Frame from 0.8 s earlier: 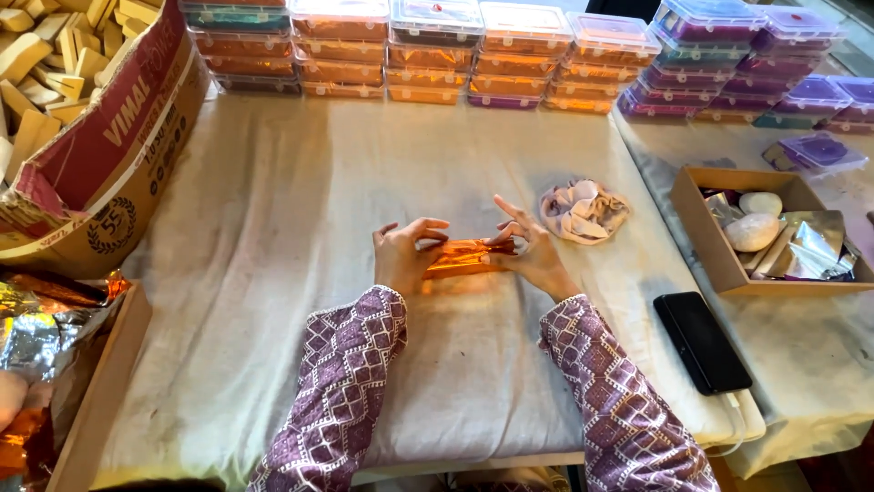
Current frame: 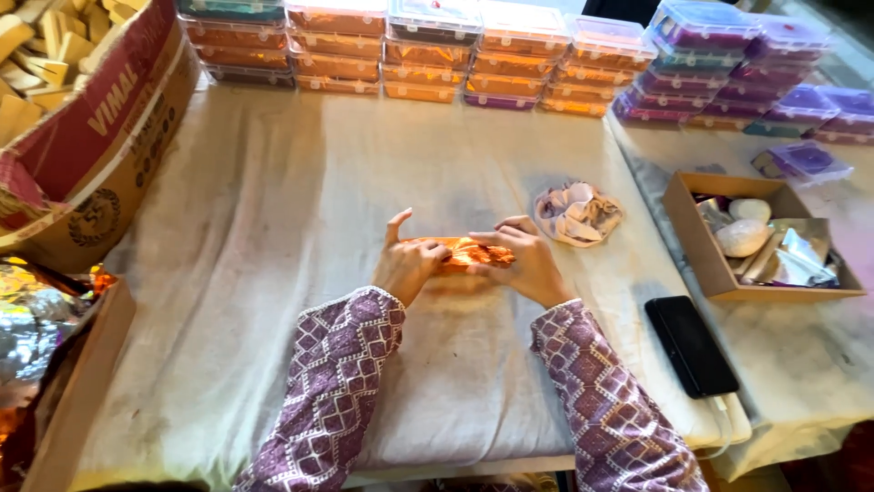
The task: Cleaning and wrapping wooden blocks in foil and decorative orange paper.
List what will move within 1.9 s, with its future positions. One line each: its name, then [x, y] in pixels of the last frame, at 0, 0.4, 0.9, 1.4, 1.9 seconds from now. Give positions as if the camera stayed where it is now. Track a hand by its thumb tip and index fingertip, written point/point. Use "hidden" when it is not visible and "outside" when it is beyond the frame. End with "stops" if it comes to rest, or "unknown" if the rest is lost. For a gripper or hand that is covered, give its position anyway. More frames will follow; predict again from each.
block wrapped in orange foil: [460, 253] [456, 257] [452, 254] [442, 245] [457, 243]
left hand: [443, 255]/[444, 256] [436, 249]/[444, 252] [434, 247]/[442, 243] [397, 240]/[414, 230] [440, 254]/[448, 232]

